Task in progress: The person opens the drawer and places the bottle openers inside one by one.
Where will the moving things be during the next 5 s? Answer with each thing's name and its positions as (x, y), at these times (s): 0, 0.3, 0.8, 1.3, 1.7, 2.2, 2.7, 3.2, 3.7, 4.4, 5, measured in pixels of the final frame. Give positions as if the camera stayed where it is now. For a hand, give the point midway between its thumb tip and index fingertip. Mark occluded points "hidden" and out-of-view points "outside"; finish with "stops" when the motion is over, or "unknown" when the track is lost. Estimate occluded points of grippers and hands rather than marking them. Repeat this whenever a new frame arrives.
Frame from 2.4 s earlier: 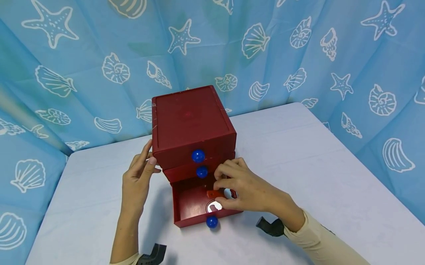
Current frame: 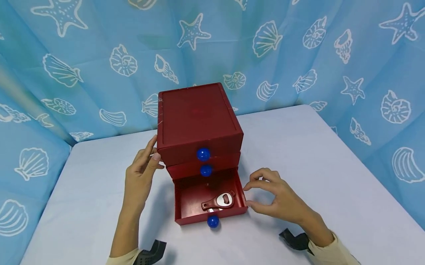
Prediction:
red plastic drawer with blue knob: (209, 202) (210, 202) (211, 201) (211, 200) (211, 200) (211, 196) (211, 195) (210, 194) (210, 192) (208, 190) (208, 188)
right hand: (248, 196) (247, 202) (249, 199) (249, 196) (249, 195) (250, 192) (249, 190) (249, 189) (248, 187) (247, 184) (246, 182)

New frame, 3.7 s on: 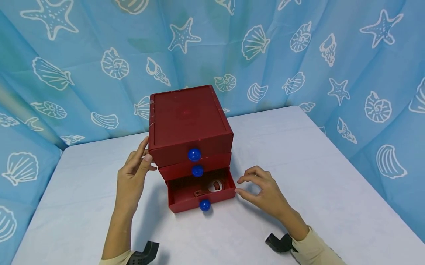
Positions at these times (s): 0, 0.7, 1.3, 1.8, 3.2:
red plastic drawer with blue knob: (202, 192) (201, 190) (200, 188) (200, 187) (198, 183)
right hand: (240, 186) (238, 183) (237, 182) (236, 180) (233, 174)

